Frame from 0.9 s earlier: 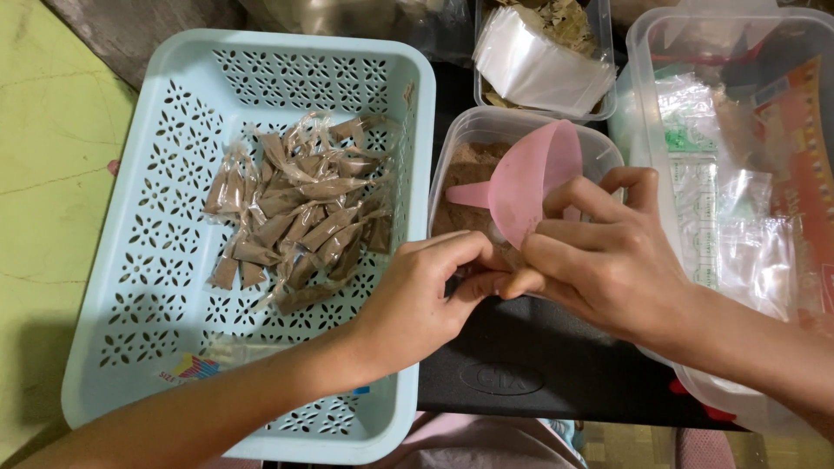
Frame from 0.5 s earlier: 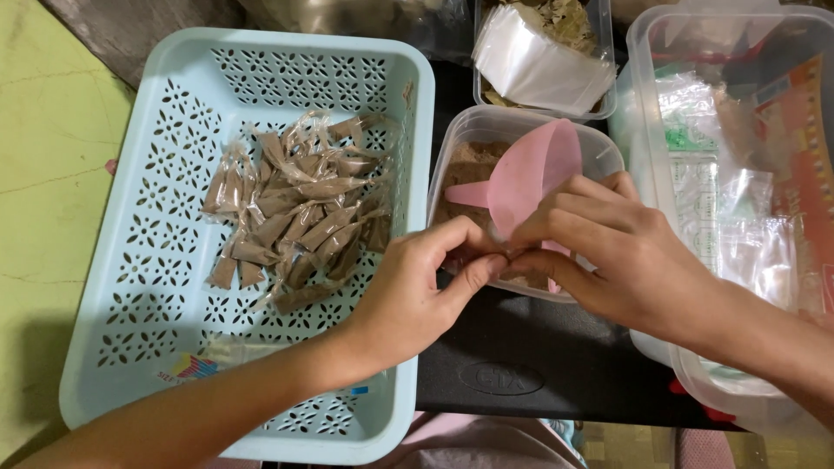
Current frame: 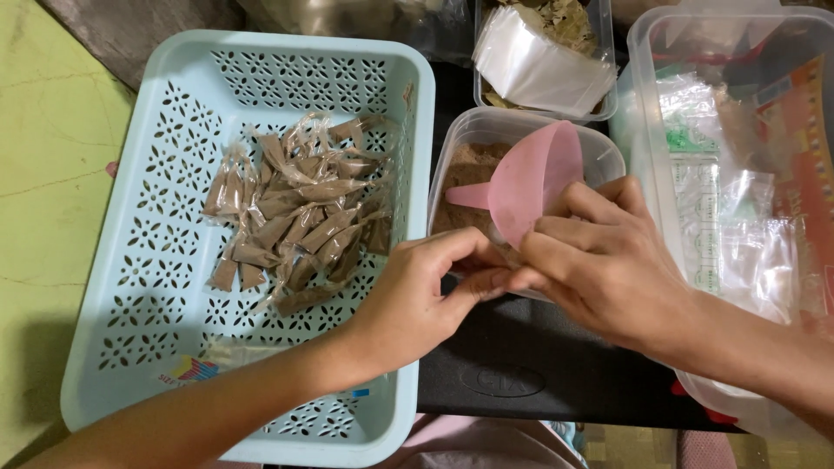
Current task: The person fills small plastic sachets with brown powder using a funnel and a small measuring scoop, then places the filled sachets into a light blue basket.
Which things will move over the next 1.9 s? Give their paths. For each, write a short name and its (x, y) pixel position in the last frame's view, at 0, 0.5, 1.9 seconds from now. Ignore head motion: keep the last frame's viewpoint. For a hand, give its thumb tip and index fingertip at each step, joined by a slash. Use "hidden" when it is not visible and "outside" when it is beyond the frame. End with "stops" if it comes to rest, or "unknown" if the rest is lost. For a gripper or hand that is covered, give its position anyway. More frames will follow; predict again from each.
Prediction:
left hand: (520, 286)/(509, 280) (505, 266)/(498, 271) (500, 253)/(489, 268)
right hand: (513, 272)/(548, 268) (519, 265)/(512, 246) (531, 225)/(518, 242)

